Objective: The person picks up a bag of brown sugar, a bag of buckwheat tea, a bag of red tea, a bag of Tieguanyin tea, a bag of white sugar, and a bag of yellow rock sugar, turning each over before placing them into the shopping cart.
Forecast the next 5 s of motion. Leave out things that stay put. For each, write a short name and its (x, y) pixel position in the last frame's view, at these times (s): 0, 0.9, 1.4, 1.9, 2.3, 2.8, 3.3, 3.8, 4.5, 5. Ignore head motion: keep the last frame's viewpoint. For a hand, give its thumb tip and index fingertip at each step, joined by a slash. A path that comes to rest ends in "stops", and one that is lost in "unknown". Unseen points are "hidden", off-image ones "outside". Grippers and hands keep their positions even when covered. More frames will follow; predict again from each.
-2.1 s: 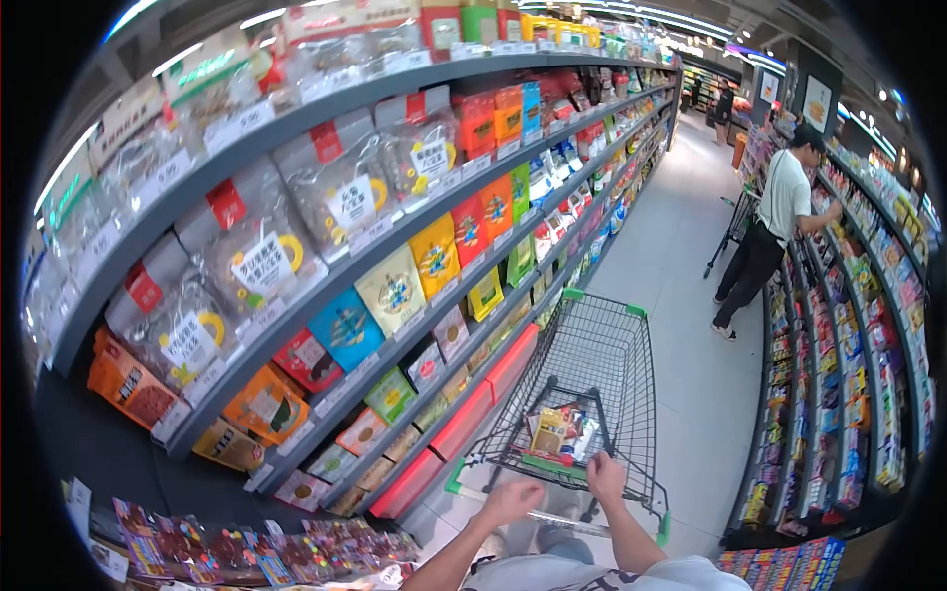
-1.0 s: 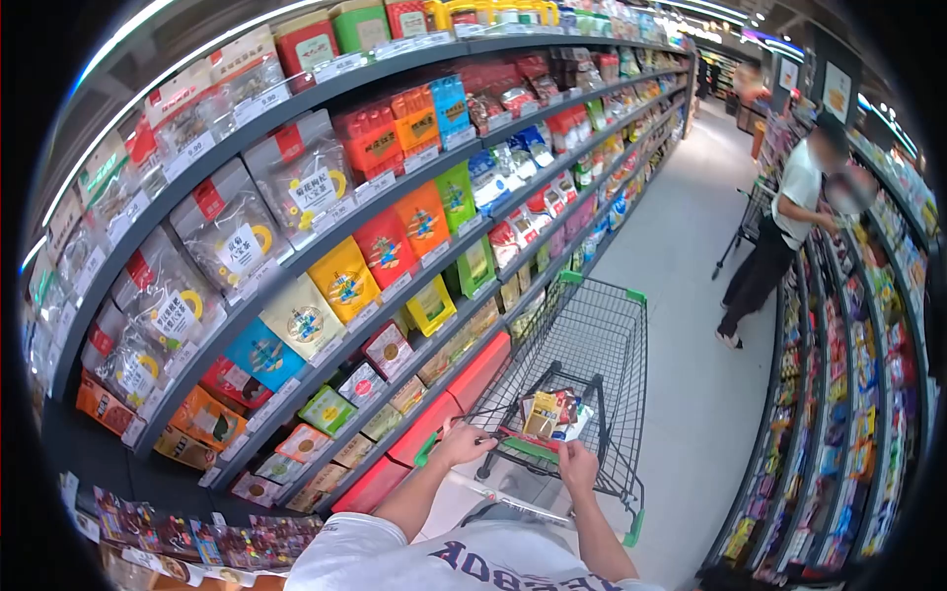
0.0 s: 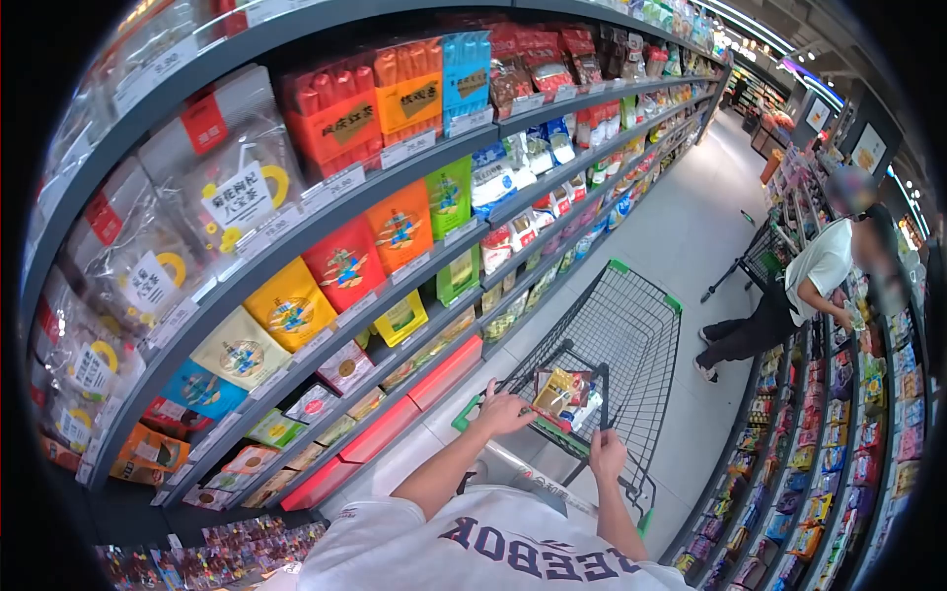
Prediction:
black wire shopping cart with green corners: (592, 372) (646, 319) (652, 310) (651, 303) (652, 306) (656, 305) (699, 300) stops
orange pack of Tieguanyin tea: (408, 92) (408, 92) (408, 92) (407, 88) (406, 92) (587, 165) (628, 317) (625, 308) (652, 316) (633, 312)
left hand: (535, 418)/(524, 413) (583, 362)/(578, 357) (473, 86)/(473, 44) (427, 87)/(407, 37) (423, 80)/(415, 39) (632, 126)/(628, 102) (644, 267)/(630, 256) (644, 287)/(622, 262) (680, 318)/(664, 283) (664, 313)/(646, 284)
right hand: (597, 432)/(600, 440) (627, 387)/(630, 389) (638, 369)/(639, 368) (635, 363)/(636, 362) (634, 365)/(634, 363) (640, 354)/(642, 352) (665, 342)/(668, 318) (658, 333)/(663, 313) (696, 339)/(676, 323) (683, 330)/(670, 322)

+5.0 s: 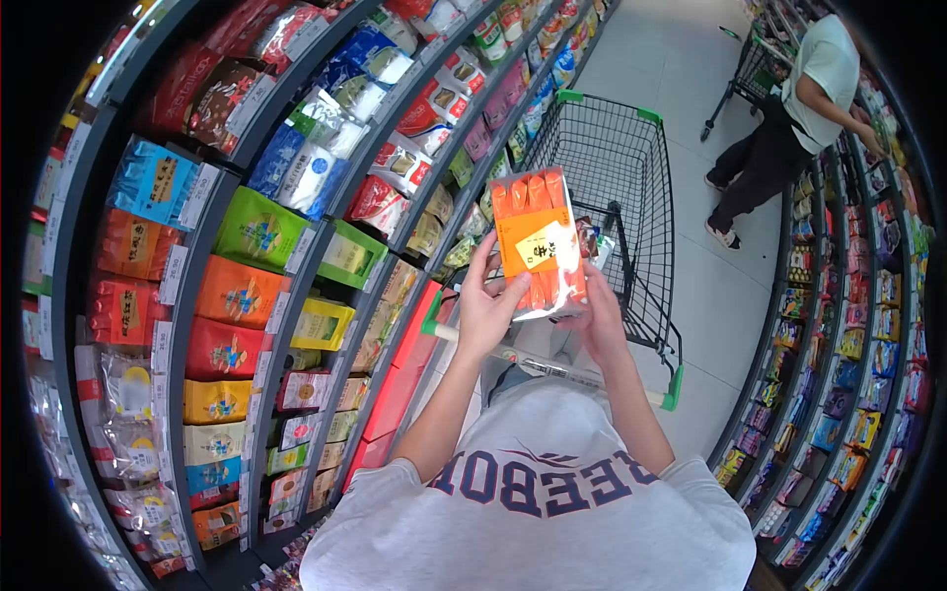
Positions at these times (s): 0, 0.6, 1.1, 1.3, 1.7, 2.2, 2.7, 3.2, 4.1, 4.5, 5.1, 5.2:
black wire shopping cart with green corners: (610, 219) (555, 217) (551, 230) (579, 209) (576, 214) (568, 212) (594, 201) (606, 207) (565, 223) (528, 253) (513, 271) (513, 271)
orange pack of Tieguanyin tea: (536, 244) (605, 240) (573, 240) stops
left hand: (529, 277)/(497, 233) (524, 317)/(517, 302) (521, 314)/(514, 300) (470, 368)/(458, 356) (483, 476)/(492, 480) (459, 476)/(465, 489) (441, 460)/(439, 469) (455, 413)/(453, 420) (434, 493)/(433, 501) (464, 480)/(464, 486) (469, 493)/(473, 501) (466, 499)/(469, 506)
right hand: (590, 277)/(575, 260) (606, 251)/(619, 251) (591, 270)/(594, 271) (589, 270)/(592, 267) (592, 296)/(598, 286) (580, 304)/(584, 292) (582, 304)/(588, 293) (581, 302)/(587, 289) (575, 303)/(577, 296) (519, 319)/(517, 306) (488, 469)/(469, 476) (489, 472)/(469, 481)

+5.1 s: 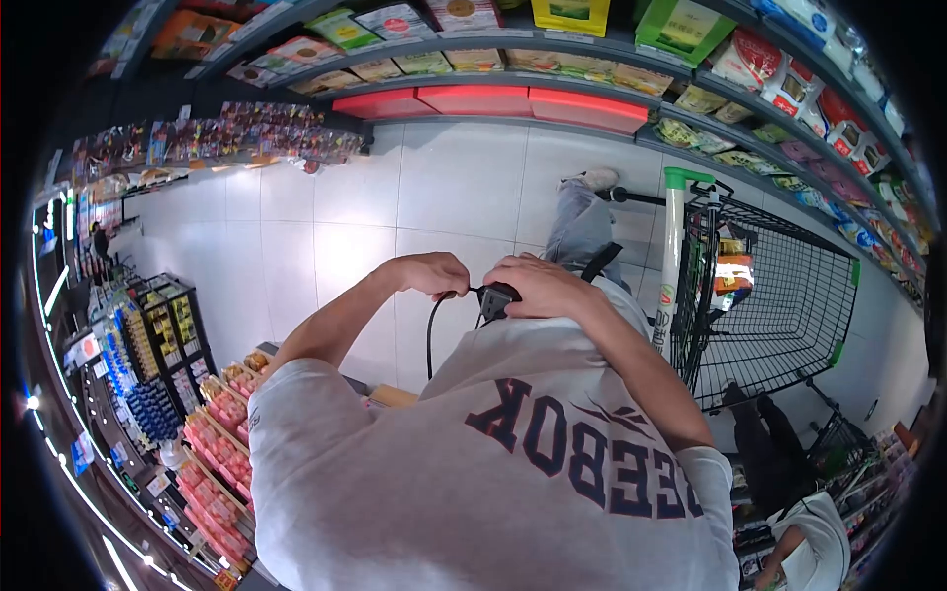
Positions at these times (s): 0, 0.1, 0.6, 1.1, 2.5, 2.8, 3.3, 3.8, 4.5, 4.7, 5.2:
black wire shopping cart with green corners: (762, 288) (762, 288) (762, 288) (762, 288) (799, 325) (800, 320) (808, 306) (817, 305) (827, 304) (824, 307) (823, 311)
red and white Taikoo sugar bag: (747, 61) (747, 61) (747, 61) (747, 61) (747, 61) (747, 61) (747, 61) (747, 61) (767, 88) (780, 100) (805, 229)
left hand: (463, 292)/(453, 299) (456, 294)/(446, 301) (446, 313)/(434, 318) (426, 374)/(411, 370) (740, 204)/(725, 183) (742, 189)/(728, 176) (766, 182)/(753, 169) (767, 127)/(761, 125) (773, 85)/(771, 71) (809, 106)/(809, 90) (875, 270)/(873, 258)
right hand: (514, 309)/(489, 284) (513, 314)/(484, 290) (517, 317)/(488, 290) (518, 318)/(492, 290) (674, 344)/(690, 348) (703, 340)/(710, 346) (728, 320)/(729, 329) (761, 313)/(757, 319) (793, 321)/(790, 327) (794, 323)/(792, 326) (857, 324)/(861, 309)

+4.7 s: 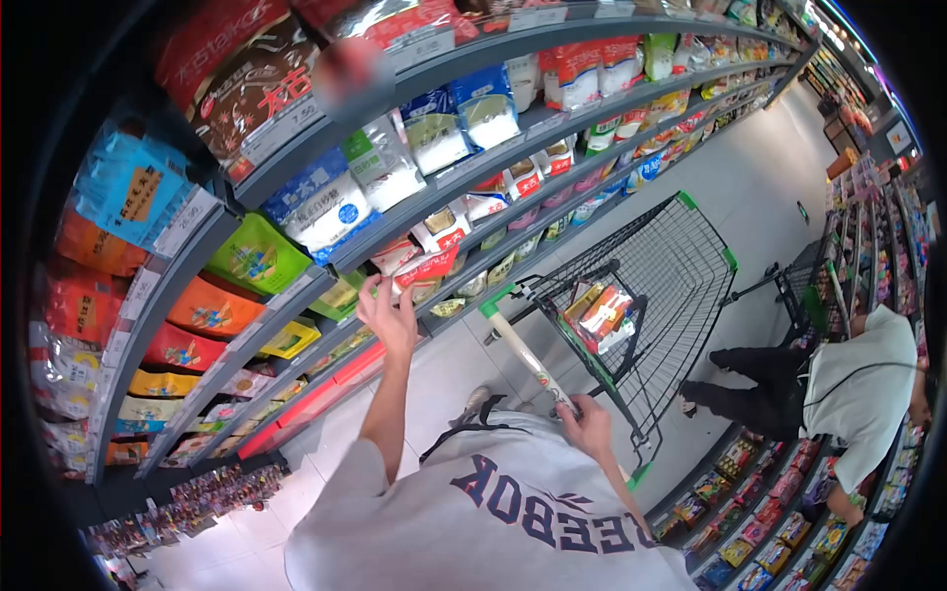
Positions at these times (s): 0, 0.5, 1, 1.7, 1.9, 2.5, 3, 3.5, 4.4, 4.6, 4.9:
red and white Taikoo sugar bag: (419, 270) (529, 317) (611, 346) (622, 344) stops
left hand: (403, 286)/(390, 279) (547, 326)/(541, 316) (552, 386)/(553, 377) (455, 474)/(459, 466) (448, 473)/(451, 469) (475, 470)/(478, 464) (517, 461)/(519, 453) (522, 453)/(530, 448) (509, 456)/(517, 441) (506, 457)/(512, 444) (485, 458)/(482, 449)
right hand: (561, 408)/(571, 403) (576, 378)/(588, 344) (640, 369)/(642, 364) (489, 485)/(491, 476) (466, 485)/(469, 477) (486, 471)/(490, 462) (529, 467)/(524, 461) (546, 459)/(532, 442) (547, 463)/(549, 439) (562, 476)/(563, 447) (548, 462)/(546, 436)

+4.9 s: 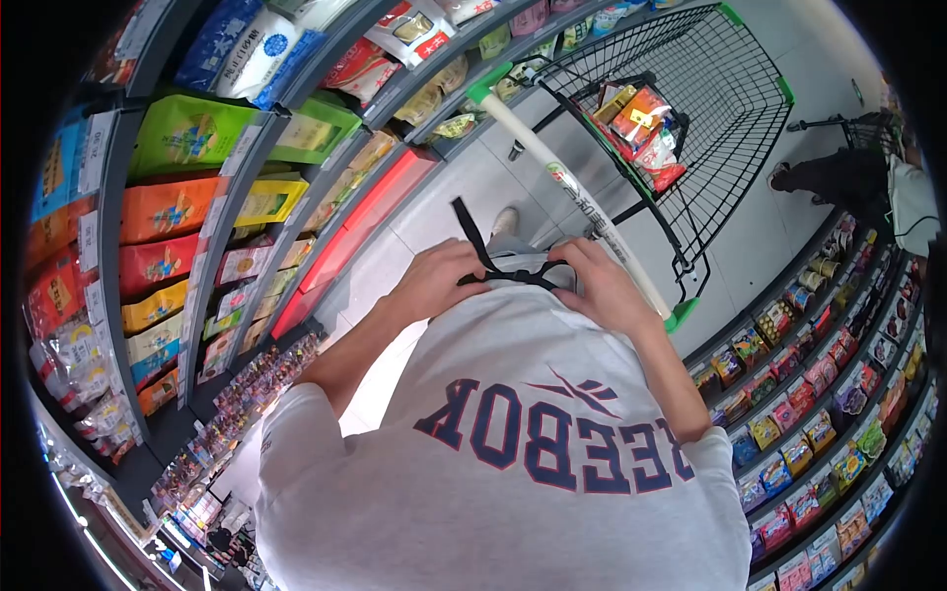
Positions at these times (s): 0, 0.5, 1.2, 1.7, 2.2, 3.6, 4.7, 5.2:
black wire shopping cart with green corners: (666, 115) (666, 115) (666, 115) (666, 115) (666, 115) (666, 115) (676, 120) (685, 120)
left hand: (482, 288)/(478, 277) (494, 290)/(490, 283) (495, 301)/(496, 293) (480, 298)/(477, 303) (503, 272)/(499, 266) (530, 312)/(541, 310) (569, 129)/(552, 133) (598, 149)/(587, 159)
right hand: (561, 293)/(557, 257) (565, 305)/(557, 276) (564, 323)/(573, 286) (558, 327)/(563, 288) (584, 326)/(595, 298) (576, 325)/(575, 304) (662, 254)/(669, 248) (691, 260)/(709, 245)

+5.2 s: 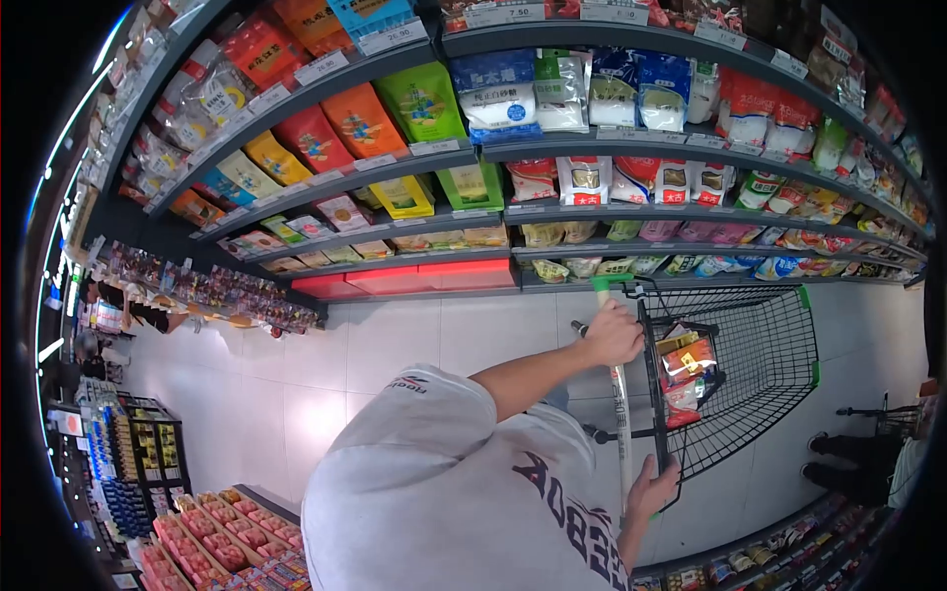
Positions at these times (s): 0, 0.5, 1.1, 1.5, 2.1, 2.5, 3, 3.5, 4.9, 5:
black wire shopping cart with green corners: (713, 366) (714, 370) (708, 364) (710, 365) (721, 369) (721, 369) (721, 369) (731, 361) (829, 339) (834, 338)
green pouch of Tieguanyin tea: (471, 185) (471, 185) (471, 185) (471, 193) (528, 278) (583, 317) (701, 402) (843, 358) stops
left hand: (640, 338)/(628, 340) (633, 352)/(640, 344) (449, 191)/(426, 178) (450, 200)/(449, 189) (479, 217)/(484, 207) (543, 302)/(550, 284) (638, 365)/(649, 344) (655, 380)/(664, 357) (809, 302)/(815, 288) (810, 307)/(814, 295)
right hand: (653, 459)/(673, 457) (655, 463)/(679, 460) (635, 438)/(661, 440) (629, 429)/(645, 432) (538, 331)/(582, 309) (568, 359)/(583, 353) (690, 430)/(692, 437) (698, 433)/(704, 441) (810, 405)/(816, 411) (819, 402)/(825, 409)

